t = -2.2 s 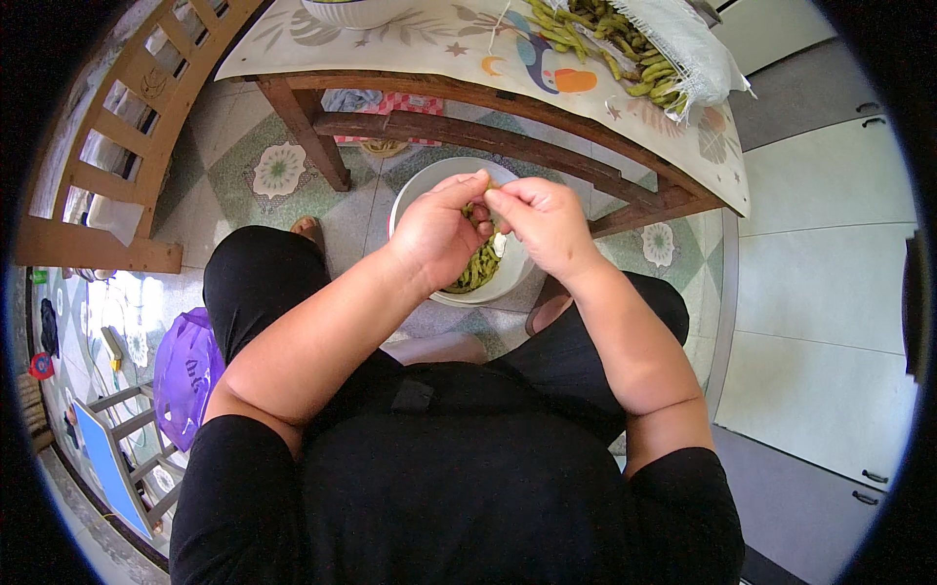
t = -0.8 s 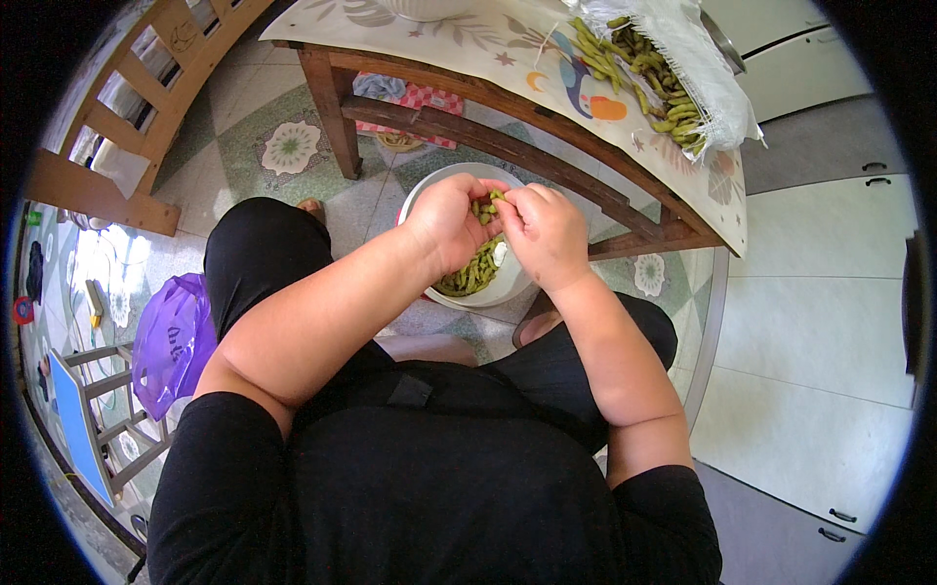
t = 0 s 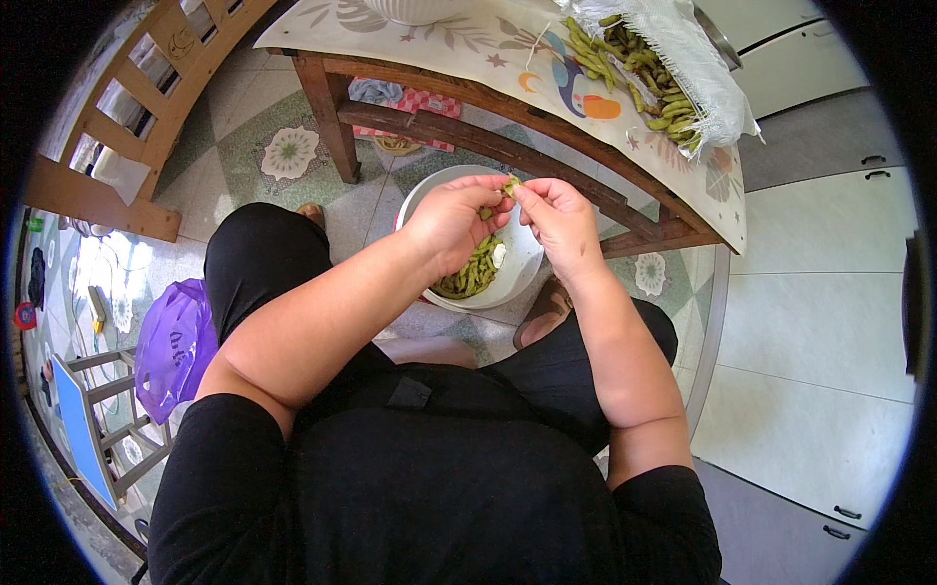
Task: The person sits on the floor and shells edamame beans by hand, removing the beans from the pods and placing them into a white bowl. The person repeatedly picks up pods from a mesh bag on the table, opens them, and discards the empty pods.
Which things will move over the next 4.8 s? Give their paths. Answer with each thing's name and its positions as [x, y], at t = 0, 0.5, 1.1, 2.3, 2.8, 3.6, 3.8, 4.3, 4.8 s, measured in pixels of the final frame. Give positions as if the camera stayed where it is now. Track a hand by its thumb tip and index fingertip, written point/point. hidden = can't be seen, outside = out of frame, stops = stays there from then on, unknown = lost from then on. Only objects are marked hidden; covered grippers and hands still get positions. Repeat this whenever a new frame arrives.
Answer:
green edamame pod: hidden hidden hidden hidden hidden hidden hidden [560, 138] [537, 175]
left hand: [502, 191]/[507, 181] [506, 179]/[507, 183] [509, 185]/[506, 195] [506, 195]/[511, 199] [505, 198]/[509, 196] [502, 178]/[503, 206] [506, 179]/[507, 208] [525, 182]/[524, 169] [517, 239]/[511, 228]
right hand: [520, 189]/[518, 191] [519, 193]/[515, 206] [519, 199]/[515, 216] [520, 205]/[531, 212] [515, 206]/[521, 215] [595, 136]/[589, 139] [606, 83]/[606, 75] [581, 158]/[585, 157] [526, 230]/[540, 239]

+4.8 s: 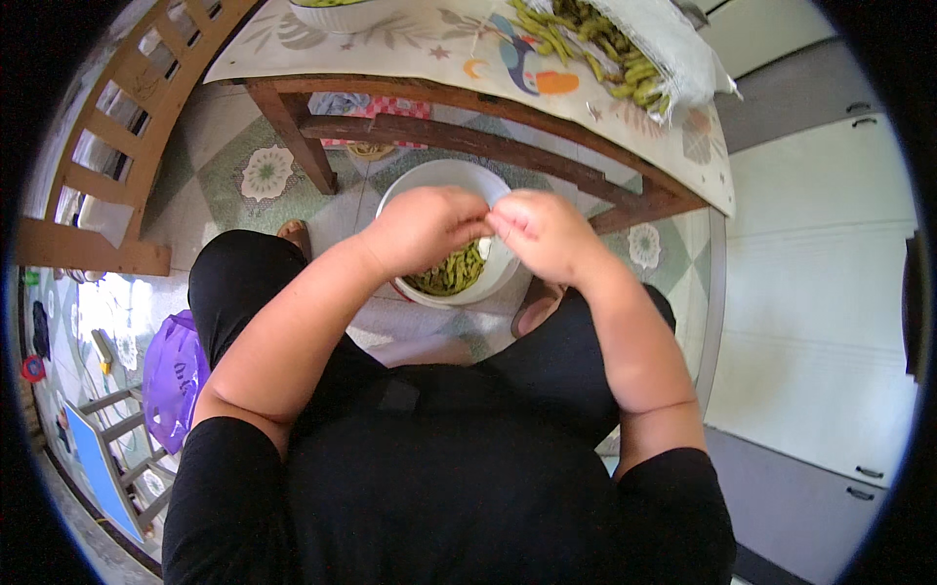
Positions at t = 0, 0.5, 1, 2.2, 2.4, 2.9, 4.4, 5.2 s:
green edamame pod: [496, 162] [476, 207] [453, 173] [465, 191] [467, 187] [471, 175] [466, 183] [465, 186]
left hand: [485, 229]/[479, 220] [468, 177]/[472, 195] [445, 155]/[466, 155] [456, 177]/[459, 185] [462, 181]/[463, 191] [463, 174]/[471, 181] [456, 181]/[451, 190] [450, 183]/[461, 185]
right hand: [493, 220]/[509, 227] [488, 185]/[486, 207] [476, 203]/[483, 203] [475, 196]/[480, 204] [465, 206]/[472, 211] [478, 185]/[479, 196] [466, 205]/[462, 230] [468, 190]/[465, 220]

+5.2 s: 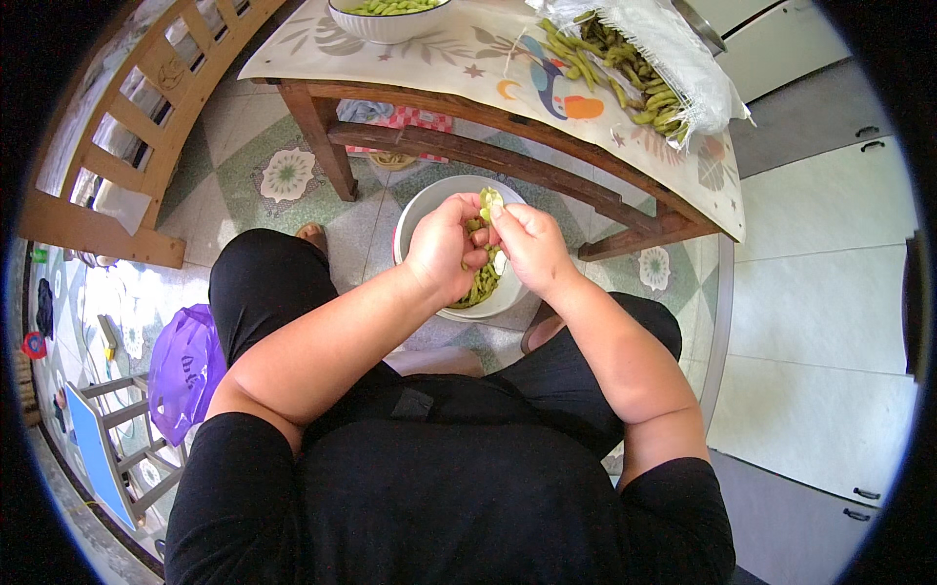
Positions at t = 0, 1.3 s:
handful of shelled edamame beans: [474, 224] outside
left hand: [476, 200]/[487, 202] outside

